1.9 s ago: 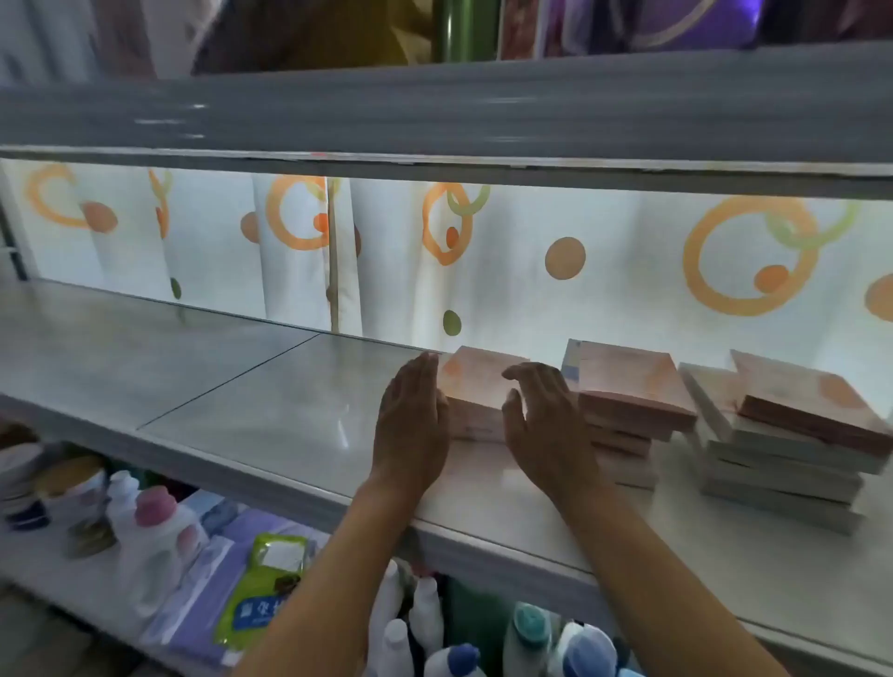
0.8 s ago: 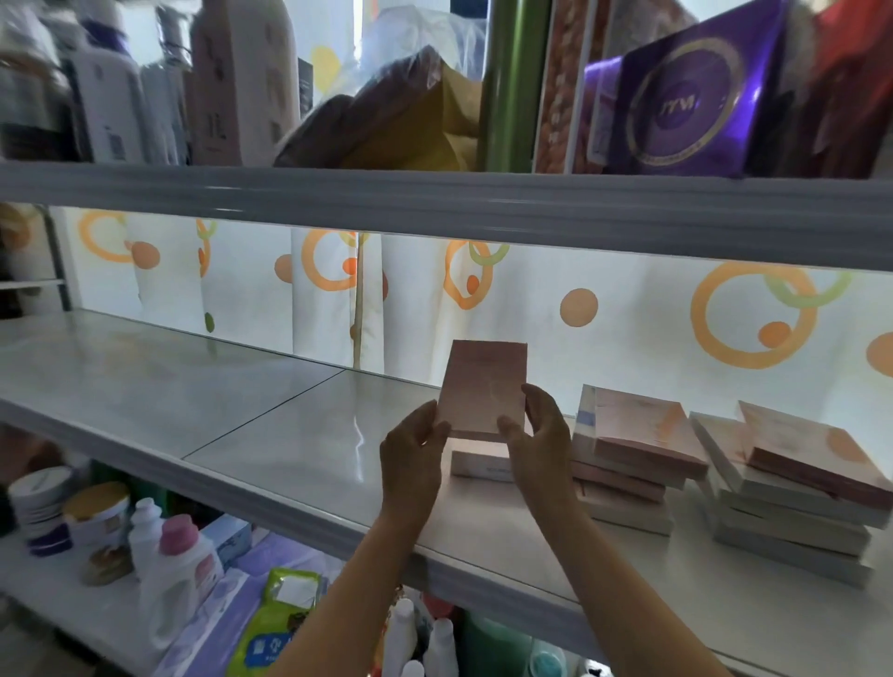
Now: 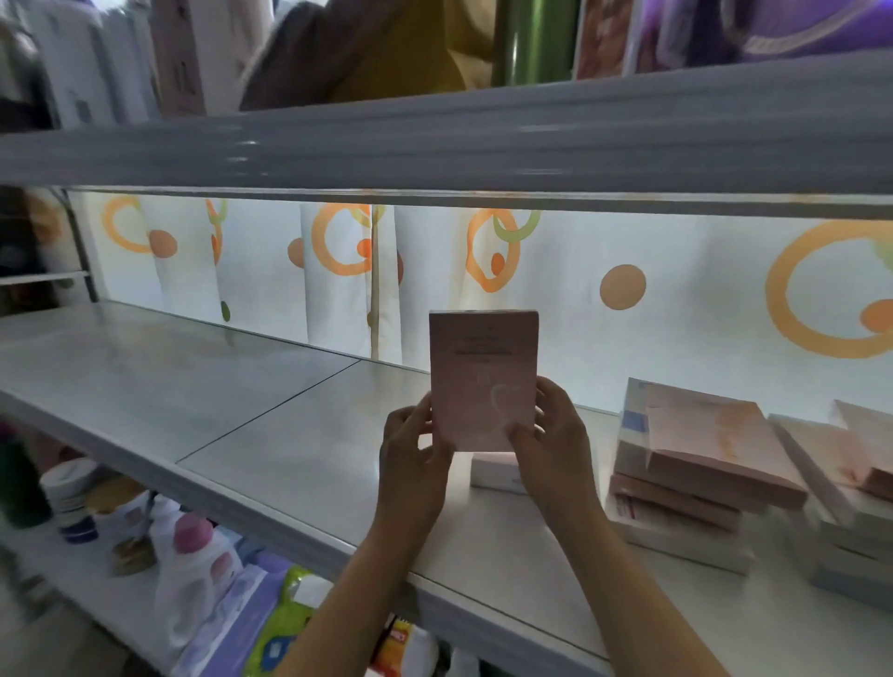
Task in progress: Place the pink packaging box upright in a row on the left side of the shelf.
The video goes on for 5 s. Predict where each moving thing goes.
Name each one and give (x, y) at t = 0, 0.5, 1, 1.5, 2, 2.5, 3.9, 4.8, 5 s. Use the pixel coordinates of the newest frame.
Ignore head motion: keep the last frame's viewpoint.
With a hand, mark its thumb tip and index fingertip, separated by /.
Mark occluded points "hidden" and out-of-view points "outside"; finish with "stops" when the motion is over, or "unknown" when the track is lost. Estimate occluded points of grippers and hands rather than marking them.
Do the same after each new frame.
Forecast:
pink packaging box: (483, 381) (458, 377) (437, 413) (510, 360) (497, 370) (489, 383) (478, 384) (529, 377) (520, 395)
left hand: (456, 429)/(447, 393) (411, 405)/(389, 371) (409, 321)/(400, 309) (488, 406)/(458, 368) (489, 434)/(456, 378) (515, 446)/(447, 373) (440, 409)/(440, 385) (505, 435)/(512, 394) (507, 439)/(504, 397)
right hand: (504, 396)/(518, 373) (487, 392)/(516, 360) (494, 415)/(482, 395) (541, 399)/(538, 388) (519, 418)/(528, 398) (532, 387)/(497, 400) (515, 413)/(509, 384) (514, 398)/(491, 383) (532, 388)/(490, 396)

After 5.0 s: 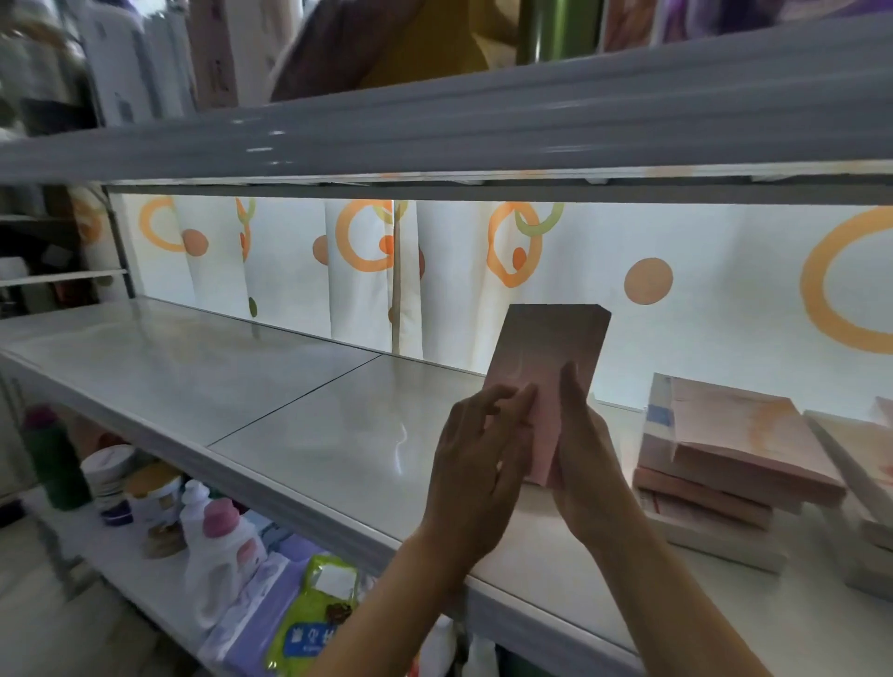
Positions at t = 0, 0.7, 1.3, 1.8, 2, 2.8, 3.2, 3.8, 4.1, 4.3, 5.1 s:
pink packaging box: (544, 384) (428, 367) (440, 373) stops
pink packaging box: (752, 438) (752, 438) (752, 438) (752, 438) (752, 438) (752, 438) (752, 438) (752, 438) (716, 421) (710, 411) (718, 420)
left hand: (531, 427)/(527, 387) (397, 377)/(396, 367) (404, 380)/(403, 379) (423, 381)/(406, 374) (426, 379)/(402, 370) (415, 396)/(359, 388) (477, 448)/(457, 437) (698, 481)/(711, 413) (688, 466)/(707, 431) (694, 453)/(700, 421) (659, 413)/(629, 392)
right hand: (557, 375)/(513, 385) (455, 340)/(456, 351) (472, 370)/(467, 359) (467, 385)/(467, 376) (464, 386)/(467, 378) (501, 395)/(514, 359) (557, 405)/(549, 367) (827, 465)/(798, 445) (768, 492)/(749, 441) (752, 480)/(753, 428) (878, 425)/(848, 418)

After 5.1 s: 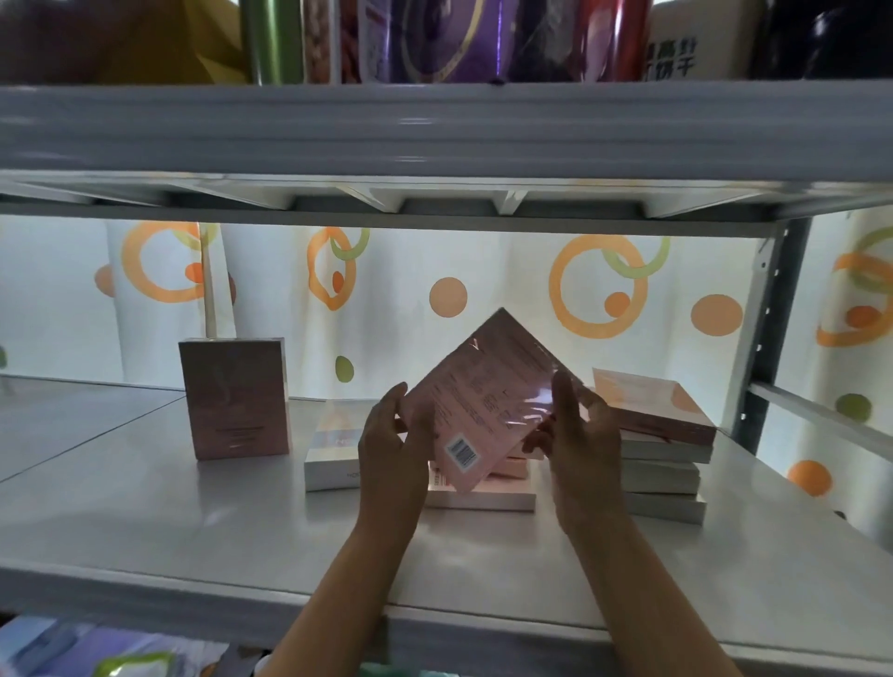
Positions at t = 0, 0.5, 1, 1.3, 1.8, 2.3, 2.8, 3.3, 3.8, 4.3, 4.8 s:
pink packaging box: (488, 398) (456, 367) (465, 373) (436, 357) (478, 384) (470, 392) (449, 384) (406, 395) (232, 402) (226, 411) (234, 413)
left hand: (425, 392)/(413, 383) (424, 397)/(418, 397) (423, 410)/(426, 409) (391, 391)/(386, 370) (473, 415)/(478, 402) (426, 402)/(428, 388) (405, 400)/(396, 377) (349, 415)/(342, 389) (157, 417)/(162, 403) (174, 419)/(180, 415) (189, 419)/(185, 410)
right hand: (552, 372)/(554, 376) (493, 359)/(502, 319) (501, 375)/(512, 363) (469, 368)/(464, 360) (512, 370)/(472, 373) (517, 376)/(499, 381) (496, 375)/(473, 361) (452, 392)/(429, 379) (272, 397)/(252, 404) (270, 400)/(261, 424) (280, 409)/(269, 428)

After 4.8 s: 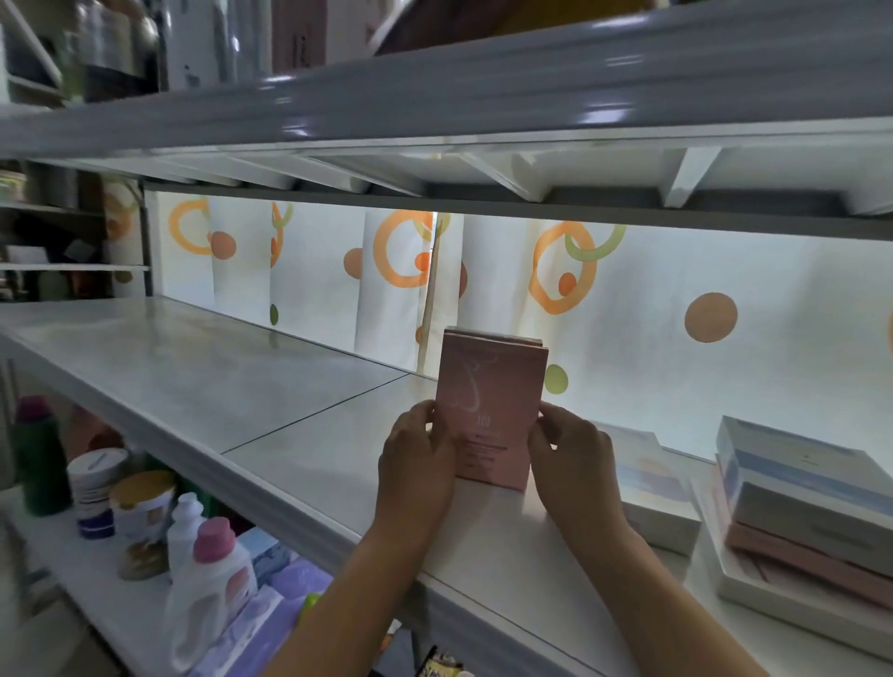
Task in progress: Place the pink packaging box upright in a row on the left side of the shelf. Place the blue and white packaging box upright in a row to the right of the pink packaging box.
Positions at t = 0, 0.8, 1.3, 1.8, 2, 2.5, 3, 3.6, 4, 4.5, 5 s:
pink packaging box: (488, 412) (487, 415) (546, 415) stops
blue and white packaging box: (646, 484) (646, 484) (646, 484) (646, 484) (646, 484) (655, 502) (656, 512) (692, 521) (749, 494) (823, 598) (845, 516)
left hand: (452, 409)/(443, 398) (450, 413)/(426, 397) (474, 437)/(470, 443) (601, 476)/(589, 442) (601, 481)/(586, 444) (584, 471)/(551, 462) (602, 484)/(577, 487) (624, 465)/(603, 427) (659, 336)/(675, 314) (805, 358)/(799, 333) (761, 461)/(775, 492)
right hand: (537, 419)/(524, 437) (536, 417)/(534, 410) (579, 431)/(570, 396) (676, 486)/(664, 471) (707, 498)/(701, 501) (700, 523)/(724, 563) (662, 519)/(697, 597) (718, 517)/(721, 623) (740, 558)/(729, 604) (857, 570)/(777, 547) outside/(822, 541)

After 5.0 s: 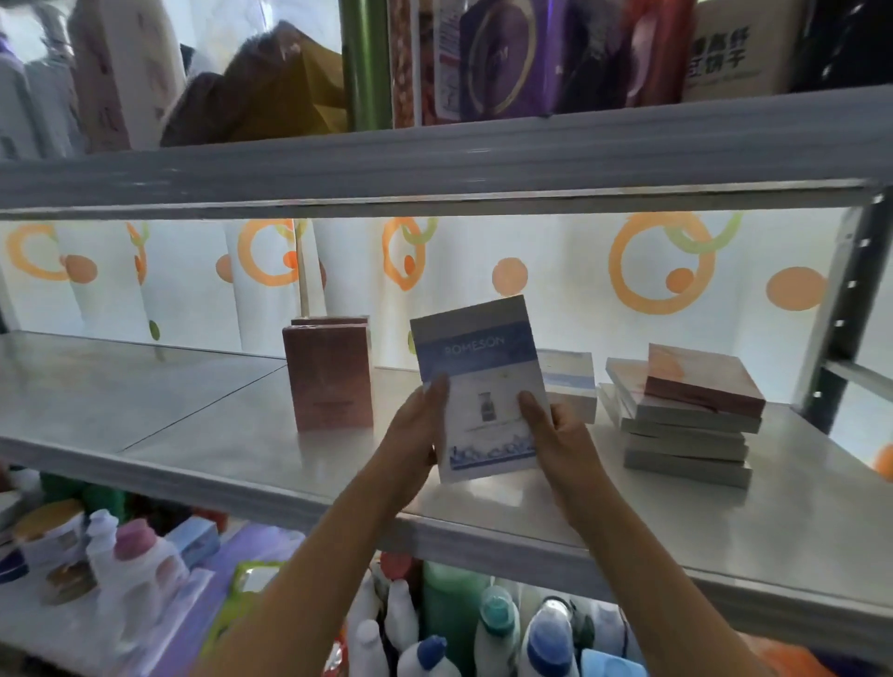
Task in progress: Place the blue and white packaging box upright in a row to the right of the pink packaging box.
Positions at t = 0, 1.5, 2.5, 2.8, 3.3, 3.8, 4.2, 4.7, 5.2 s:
blue and white packaging box: (481, 388) (450, 395) (426, 397) (424, 399) (429, 382) (372, 389) (410, 406) (417, 391) (426, 364)
left hand: (450, 369)/(476, 386) (449, 415)/(453, 402) (393, 401)/(414, 407) (390, 400)/(414, 401) (422, 415)/(403, 398) (404, 412)/(381, 401) (393, 406)/(380, 387) (379, 436)/(375, 431) (395, 417)/(405, 407)
right hand: (519, 392)/(510, 408) (485, 405)/(484, 411) (444, 453)/(464, 432) (447, 452)/(464, 430) (453, 439)/(486, 413) (407, 490)/(401, 447) (427, 458)/(448, 422) (433, 435)/(465, 412) (458, 418)/(461, 397)

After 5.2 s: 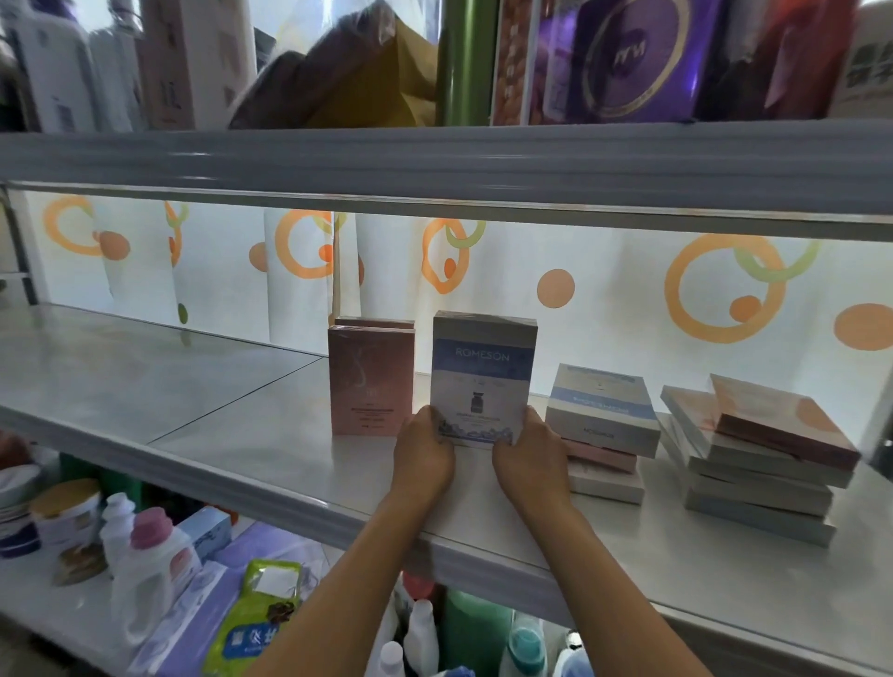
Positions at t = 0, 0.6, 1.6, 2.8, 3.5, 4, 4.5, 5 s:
blue and white packaging box: (603, 408) (603, 408) (606, 405) (608, 439) (618, 444) (633, 426) (613, 404) (550, 389)
left hand: (438, 431)/(448, 421) (454, 442)/(461, 414) (582, 446)/(563, 416) (555, 384)/(565, 379) (568, 440)/(575, 427) (668, 457)/(632, 422) (591, 443)/(588, 417) (501, 433)/(488, 409)
right hand: (507, 439)/(510, 416) (510, 445)/(511, 411) (626, 465)/(658, 414) (642, 447)/(621, 461) (664, 459)/(633, 468) (723, 452)/(656, 436) (630, 457)/(671, 412) (584, 445)/(601, 405)

